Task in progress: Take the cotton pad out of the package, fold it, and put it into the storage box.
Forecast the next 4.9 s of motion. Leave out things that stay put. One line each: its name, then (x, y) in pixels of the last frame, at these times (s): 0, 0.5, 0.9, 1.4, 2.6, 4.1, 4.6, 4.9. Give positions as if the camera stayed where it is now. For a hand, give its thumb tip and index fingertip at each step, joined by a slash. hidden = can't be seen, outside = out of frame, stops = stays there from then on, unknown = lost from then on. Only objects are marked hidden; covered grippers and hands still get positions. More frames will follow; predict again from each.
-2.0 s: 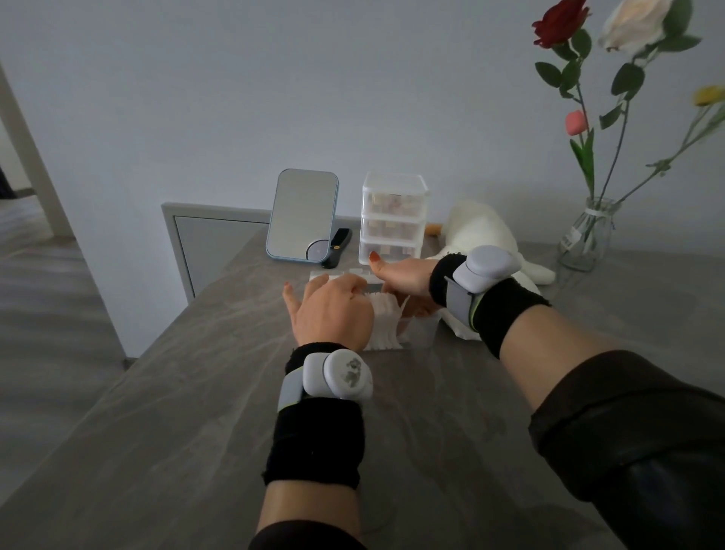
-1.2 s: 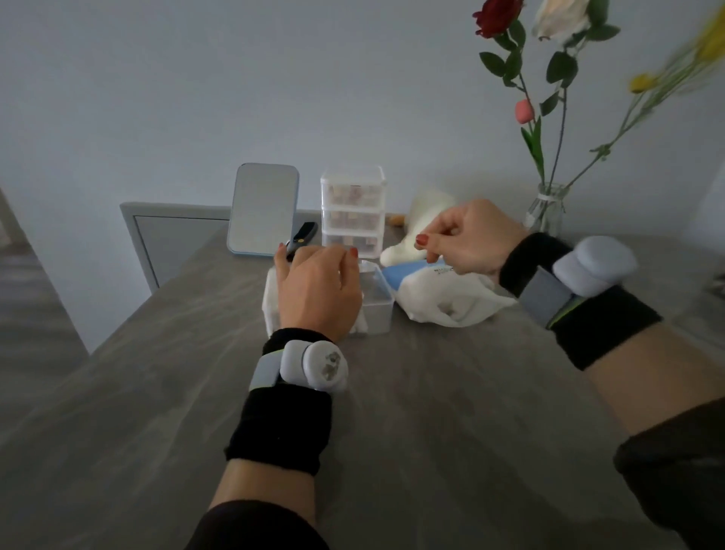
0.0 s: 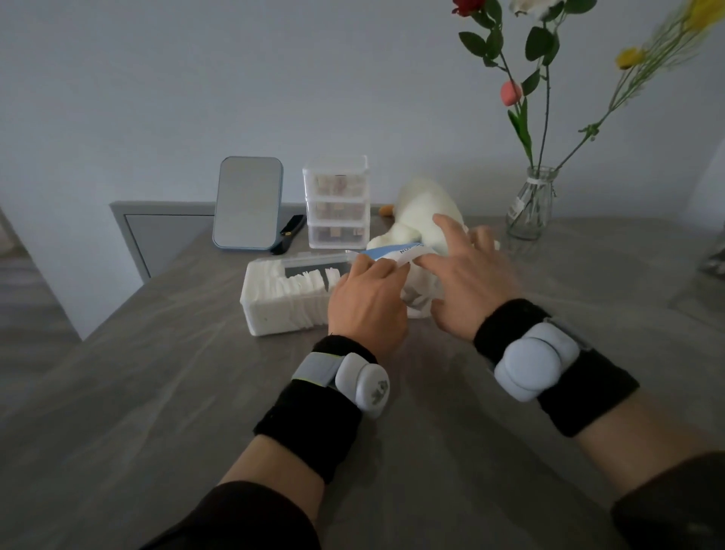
white cotton pad: hidden hidden (420, 266) (396, 216) (380, 237) (384, 249) (376, 253) (374, 253)
blue and white cotton pad package: (410, 274) (405, 272) (406, 275) (383, 285) stops
left hand: (392, 299)/(401, 279) (396, 299)/(406, 270) (400, 305)/(414, 259) (376, 255)/(391, 238) (360, 258)/(372, 239) (361, 264)/(383, 244) (373, 255)/(376, 244) (359, 245)/(372, 242)
right hand: (442, 295)/(420, 264) (440, 272)/(440, 280) (427, 269)/(422, 268) (409, 219)/(411, 217) (411, 230)/(415, 243) (414, 233)/(407, 228) (386, 229)/(409, 216) (382, 245)/(390, 246)

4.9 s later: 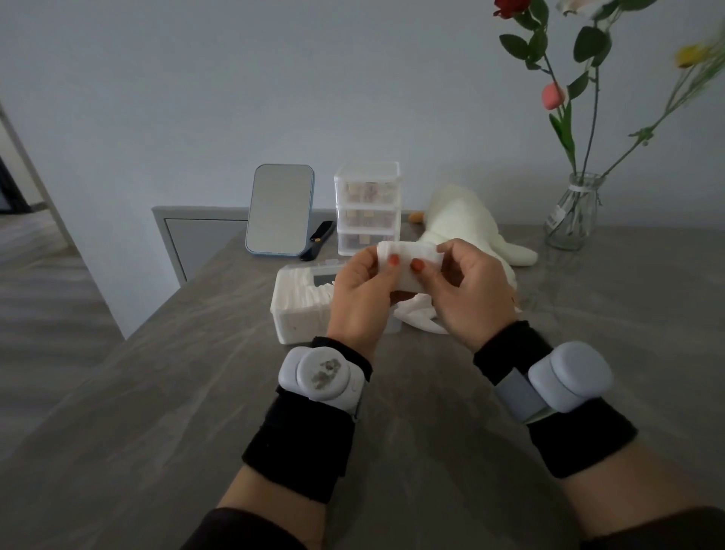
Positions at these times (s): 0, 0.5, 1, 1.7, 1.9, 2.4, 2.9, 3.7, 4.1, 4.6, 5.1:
white cotton pad: (408, 265) (407, 267) (406, 263) (414, 257) (417, 256) (422, 255) (422, 255) (422, 265) (423, 270) (407, 276) (433, 251)
left hand: (392, 256)/(405, 254) (371, 243)/(395, 266) (375, 246)/(408, 258) (381, 248)/(382, 253) (380, 263)/(382, 250) (394, 265)/(399, 256) (395, 267)/(396, 251) (400, 258)/(396, 269) (389, 243)/(396, 255) (375, 236)/(373, 286) (305, 216)/(312, 265)
right hand: (416, 257)/(425, 259) (408, 258)/(435, 240) (425, 254)/(438, 251) (430, 243)/(426, 266) (431, 243)/(429, 263) (433, 244)/(430, 256) (435, 243)/(432, 257) (431, 243)/(426, 259) (431, 240)/(429, 263) (460, 238)/(442, 241) (442, 239)/(437, 260)

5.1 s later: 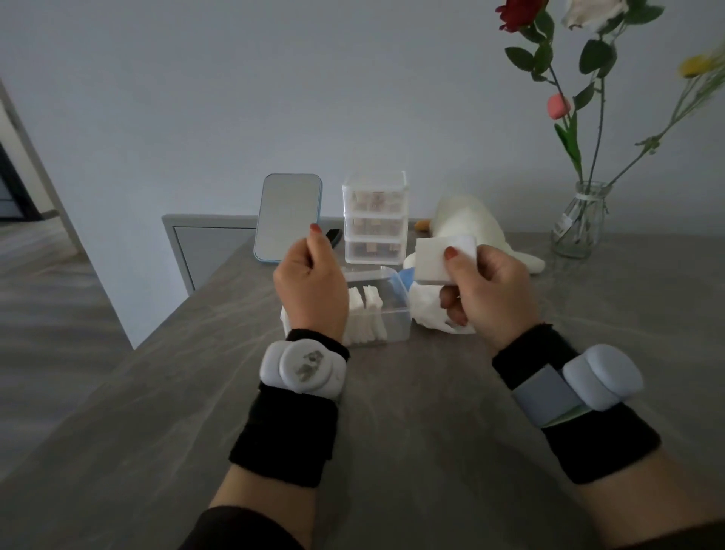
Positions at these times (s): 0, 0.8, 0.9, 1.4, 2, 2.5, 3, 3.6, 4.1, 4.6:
white cotton pad: (443, 260) (391, 254) (386, 264) (376, 285) (377, 297) (378, 307) (379, 313) hidden hidden hidden
left hand: (316, 225)/(323, 273) (374, 245)/(373, 270) (372, 254)/(368, 278) (357, 279)/(370, 292) (356, 279)/(373, 291) (364, 278)/(372, 293) (384, 243)/(383, 290) (391, 253)/(386, 302) (385, 246)/(382, 291) (409, 254)/(396, 271)
right hand: (452, 247)/(447, 269) (389, 256)/(399, 257) (382, 260)/(395, 259) (377, 277)/(391, 281) (377, 279)/(392, 281) (387, 289)/(390, 302) (386, 308)/(388, 307) (386, 297)/(383, 312) (386, 288)/(379, 304) (421, 229)/(424, 239)

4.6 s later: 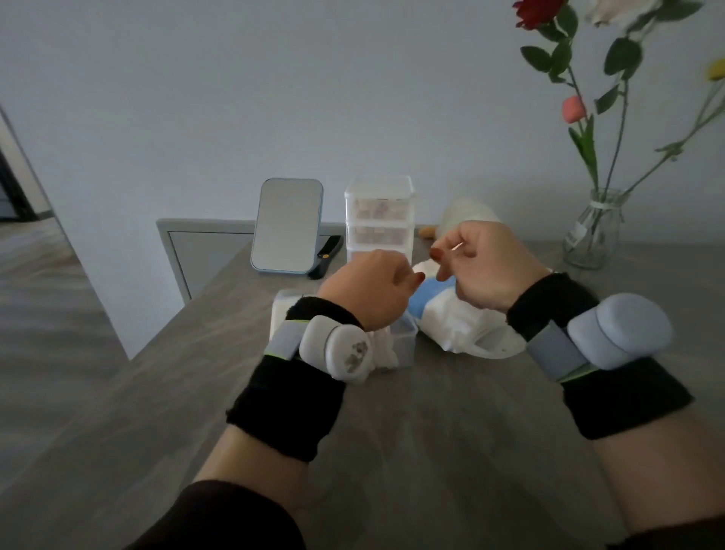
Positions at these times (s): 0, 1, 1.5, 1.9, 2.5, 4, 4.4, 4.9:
white cotton pad: hidden hidden hidden hidden hidden (487, 326) (501, 317) (499, 282)
blue and white cotton pad package: (459, 318) (467, 305) (477, 308) (477, 305) (479, 304) (483, 311) (480, 323) (495, 349)
left hand: (420, 272)/(405, 290) (442, 308)/(431, 315) (455, 303)/(444, 312) (468, 311)/(453, 317) (469, 311)/(456, 317) (458, 308)/(448, 304) (455, 306)/(445, 307) (469, 314)/(475, 288)
right hand: (434, 245)/(437, 256) (488, 313)/(475, 294) (471, 326)/(474, 336) (465, 325)/(472, 340) (466, 322)/(475, 340) (476, 330)/(484, 329) (502, 314)/(505, 307) (515, 280)/(513, 273)

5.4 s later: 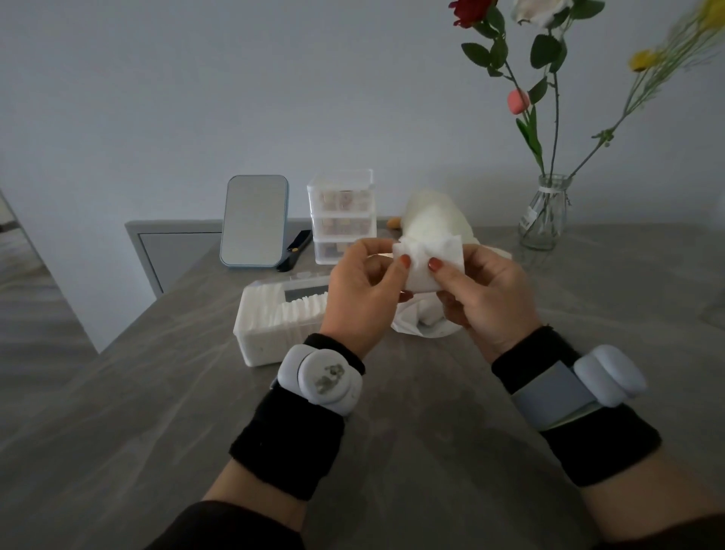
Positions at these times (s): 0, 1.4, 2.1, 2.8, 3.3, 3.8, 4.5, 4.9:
white cotton pad: (429, 262) (429, 261) (432, 267) (427, 265) (435, 256) (435, 255) (432, 262) (421, 274)
left hand: (404, 259)/(398, 250) (379, 244)/(378, 255) (417, 264)/(434, 288) (442, 282)/(435, 264) (439, 286)/(439, 261) (425, 261)/(433, 262) (397, 239)/(433, 264) (394, 247)/(412, 276)
right hand: (433, 260)/(432, 259) (435, 259)/(435, 259) (456, 233)/(429, 266) (453, 236)/(424, 271) (461, 233)/(425, 259) (459, 233)/(424, 258) (454, 232)/(433, 261) (444, 238)/(429, 270)

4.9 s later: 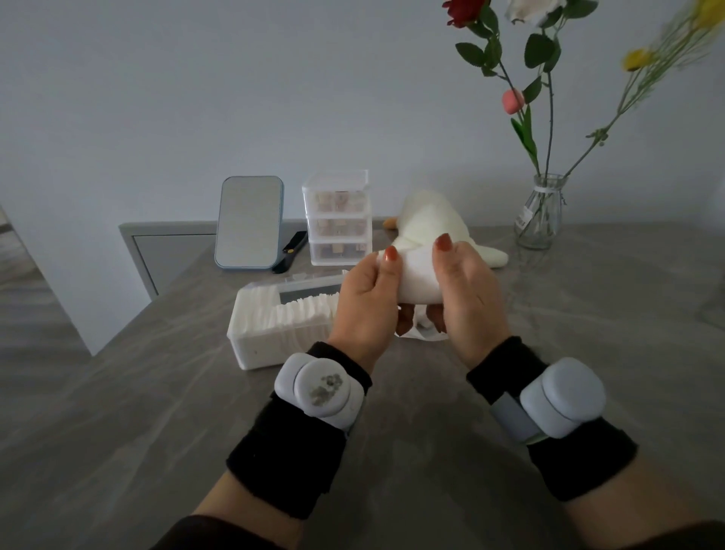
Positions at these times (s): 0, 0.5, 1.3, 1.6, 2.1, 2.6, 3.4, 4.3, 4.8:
white cotton pad: (416, 276) (410, 283) (407, 275) (427, 254) (355, 241) (353, 255) (346, 280) (358, 325) (353, 330)
left hand: (389, 248)/(407, 277) (359, 225)/(430, 274) (375, 234)/(387, 275) (292, 214)/(316, 246) (346, 282)/(349, 291) (365, 309)/(354, 311) (345, 317)/(346, 314) (350, 298)/(346, 305) (358, 254)/(362, 307)
right hand: (438, 239)/(424, 271) (411, 251)/(406, 279) (406, 263)/(409, 283) (436, 250)/(439, 260) (356, 248)/(369, 252) (352, 259)/(361, 255) (346, 287)/(359, 287) (357, 306)/(362, 305) (345, 341)/(354, 317)

